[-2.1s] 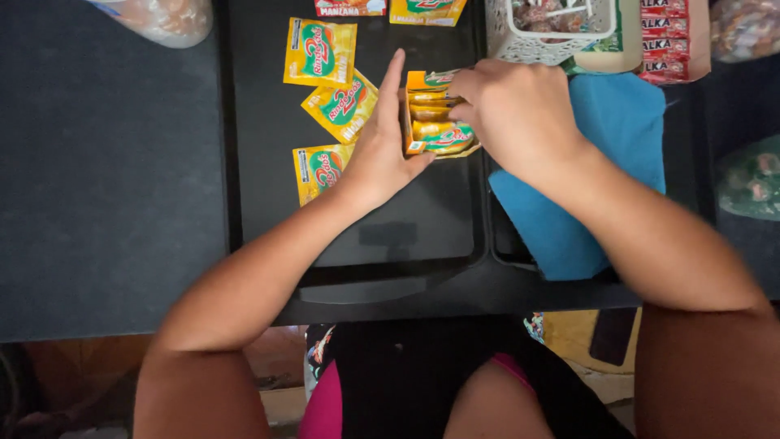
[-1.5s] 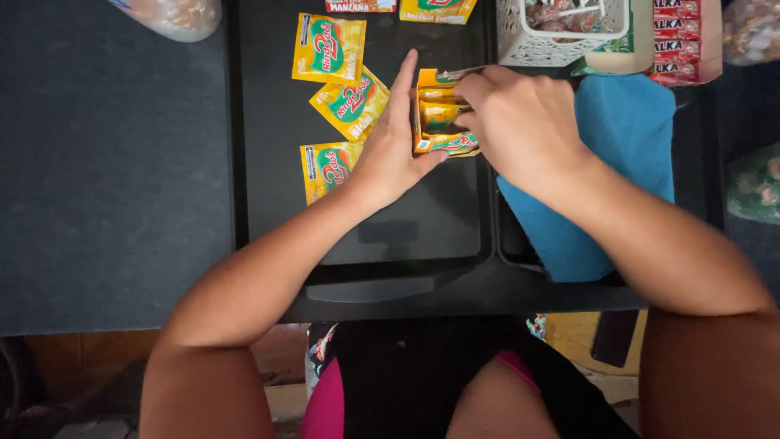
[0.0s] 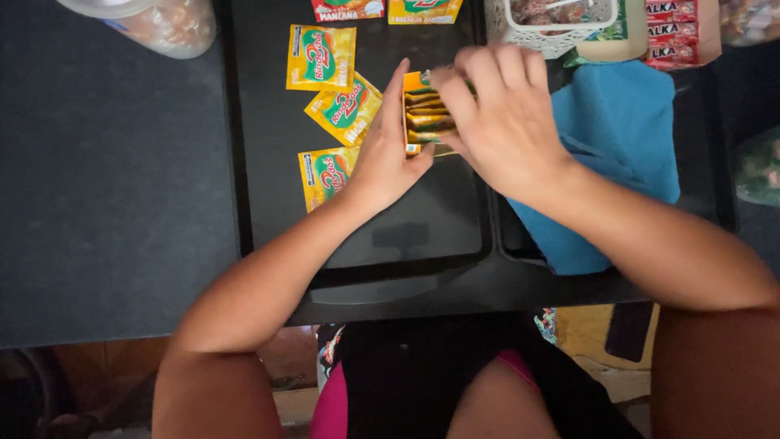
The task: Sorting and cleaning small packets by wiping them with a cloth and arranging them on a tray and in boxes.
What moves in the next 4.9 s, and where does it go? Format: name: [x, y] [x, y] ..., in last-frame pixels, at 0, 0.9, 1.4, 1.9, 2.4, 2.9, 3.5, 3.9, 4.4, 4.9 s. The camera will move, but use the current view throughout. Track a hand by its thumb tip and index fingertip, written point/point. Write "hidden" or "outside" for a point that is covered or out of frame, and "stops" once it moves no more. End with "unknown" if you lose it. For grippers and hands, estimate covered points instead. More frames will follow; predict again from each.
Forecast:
open orange display box of packets: [433, 115] [449, 113] stops
yellow packet with green logo: [321, 57] [321, 57] [325, 54] [272, 53] [527, 202] [548, 225] [530, 214] [518, 207] [512, 111] hidden
blue cloth: [603, 165] [603, 165] [609, 155] [629, 162] [628, 184] [624, 158] [655, 185] [626, 153] [641, 219] [641, 219]
left hand: [430, 145]/[403, 65] [382, 122]/[368, 30] [320, 85]/[352, 41] [272, 76]/[264, 47] [507, 210]/[509, 164] [556, 232]/[559, 203] [536, 208]/[569, 212] [488, 205]/[504, 172] [454, 221]/[450, 191] [360, 209]/[316, 144]
right hand: [450, 139]/[437, 72] [483, 157]/[521, 41] [543, 212]/[542, 183] [719, 198]/[707, 195] [611, 278]/[614, 222] [580, 228]/[589, 165] [554, 257]/[560, 172] [554, 192]/[591, 143] [536, 112]/[537, 114] [477, 104]/[464, 84]

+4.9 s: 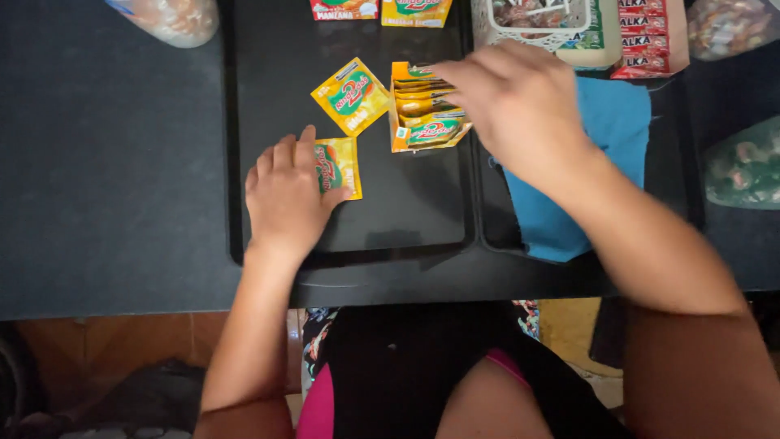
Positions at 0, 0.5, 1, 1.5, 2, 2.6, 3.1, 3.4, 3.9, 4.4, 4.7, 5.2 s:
yellow packet with green logo: [330, 169] [342, 158] [364, 146] [460, 164] [542, 180] [505, 209] [501, 170] [475, 99] hidden hidden hidden hidden
blue cloth: [585, 168] [591, 148] [602, 158] [608, 142] [594, 147] [597, 149] [586, 152] stops
left hand: [347, 197]/[306, 130] [340, 165]/[326, 158] [380, 176]/[380, 137] [495, 206]/[509, 188] [491, 181]/[488, 159] [505, 213]/[523, 175] [510, 245]/[494, 151] [408, 167]/[333, 40] [426, 153]/[371, 38] [429, 146]/[370, 45] [426, 142]/[368, 44] [432, 145]/[380, 44]
right hand: [455, 93]/[442, 73] [550, 199]/[554, 181] [655, 184]/[670, 191] [495, 245]/[500, 161] [566, 188]/[569, 188] [523, 185]/[552, 117] [501, 188]/[497, 136] [486, 90]/[474, 70] [435, 118]/[429, 103] [442, 110]/[438, 76] [457, 100]/[451, 98] [442, 124]/[452, 106]

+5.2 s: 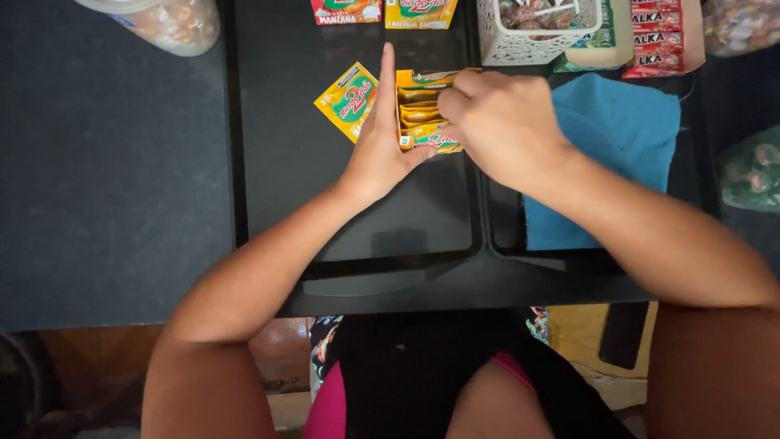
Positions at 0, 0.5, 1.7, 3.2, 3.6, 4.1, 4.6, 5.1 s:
open orange display box of packets: [433, 112] [455, 113] [455, 113] [455, 113] [444, 115] [441, 111] [435, 109] [434, 104]
yellow packet with green logo: [350, 101] [360, 105] [532, 212] [543, 167] [478, 65] [440, 91] [429, 98] hidden
left hand: [439, 151]/[386, 51] [371, 127]/[325, 44] [553, 202]/[566, 190] [489, 218]/[468, 114] [442, 153]/[410, 92] [424, 148]/[418, 119] [428, 146]/[411, 99] [429, 138]/[385, 54]
right hand: [450, 130]/[461, 112] [543, 194]/[566, 155] [541, 245]/[575, 144] [550, 169]/[551, 115] [491, 65]/[499, 41] [457, 81]/[446, 74] [468, 92]/[467, 95] [469, 63]/[447, 61]

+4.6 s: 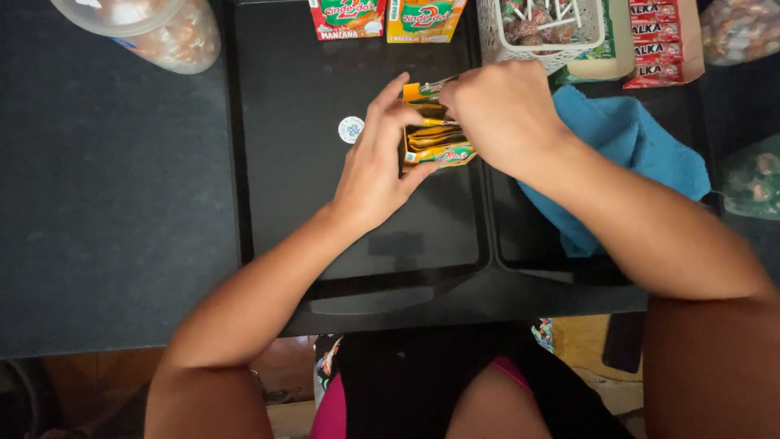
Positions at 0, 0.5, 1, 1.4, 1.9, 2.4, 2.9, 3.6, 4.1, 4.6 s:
left hand: [433, 164]/[416, 119] [434, 155]/[389, 74] [429, 156]/[431, 110] [437, 107]/[437, 100] [422, 107]/[426, 115] [440, 91]/[436, 99] [429, 114]/[436, 102] [431, 114]/[418, 116] [447, 157]/[415, 55] [442, 155]/[409, 52]
right hand: [471, 108]/[470, 111] [473, 83]/[452, 81] [461, 90]/[450, 101] [463, 138]/[461, 111] [458, 132]/[460, 128] [487, 107]/[471, 113] [466, 123]/[469, 129] [462, 125]/[469, 119] [443, 129]/[462, 133] [462, 140]/[475, 126]

